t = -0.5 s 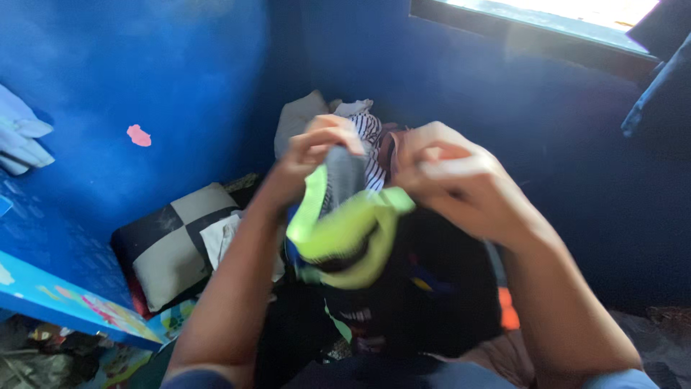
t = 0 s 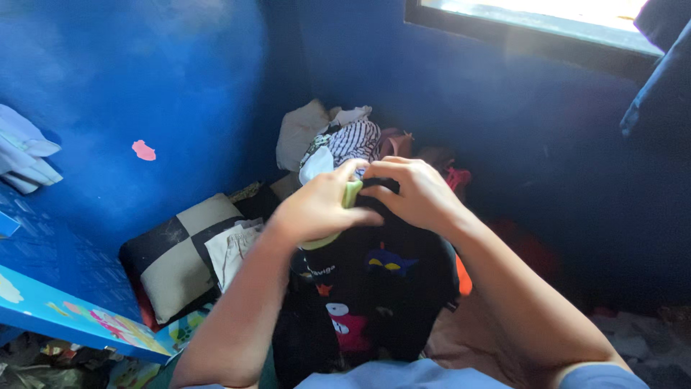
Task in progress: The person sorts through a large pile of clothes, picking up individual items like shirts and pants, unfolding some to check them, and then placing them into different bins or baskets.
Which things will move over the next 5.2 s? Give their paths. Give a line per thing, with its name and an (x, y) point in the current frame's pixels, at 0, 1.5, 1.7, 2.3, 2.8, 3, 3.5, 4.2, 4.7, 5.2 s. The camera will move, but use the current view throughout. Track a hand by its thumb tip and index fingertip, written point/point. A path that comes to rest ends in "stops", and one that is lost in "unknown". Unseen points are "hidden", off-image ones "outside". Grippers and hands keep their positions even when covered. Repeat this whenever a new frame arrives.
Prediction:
black child's sweatshirt with orange and blue sleeves: (365, 281) (356, 238) (362, 240) (373, 238) (387, 219) (402, 200) (420, 240) (509, 286) (462, 288) (424, 289)
left hand: (369, 219)/(362, 173) (362, 158)/(379, 147) (364, 165)/(383, 156) (353, 165)/(375, 159) (383, 92)/(407, 87) (374, 81)/(394, 78) (383, 209)/(397, 175) (419, 259)/(442, 255) outside/(435, 358) (399, 350)/(404, 337)
right hand: (371, 194)/(366, 177) (395, 280)/(386, 264) (389, 261)/(387, 238) (467, 231)/(466, 228) (477, 257)/(473, 250) (564, 232)/(573, 242) (624, 262)/(597, 263) (681, 318)/(690, 311) (456, 263)/(449, 222) (488, 339)/(460, 305)

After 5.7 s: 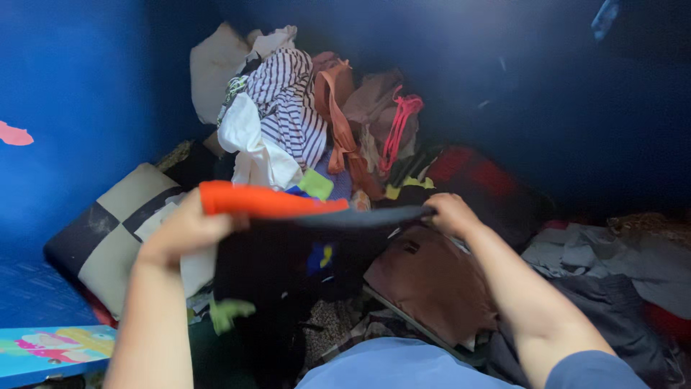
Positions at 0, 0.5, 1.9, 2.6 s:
black child's sweatshirt with orange and blue sleeves: (313, 246) (426, 46) (393, 295) (400, 293)
left hand: (245, 216)/(257, 192) outside (307, 302)/(305, 305) (306, 288)/(299, 309)
right hand: (432, 218)/(427, 208) (615, 106)/(619, 115) (380, 241)/(376, 239) (393, 267)/(383, 240)

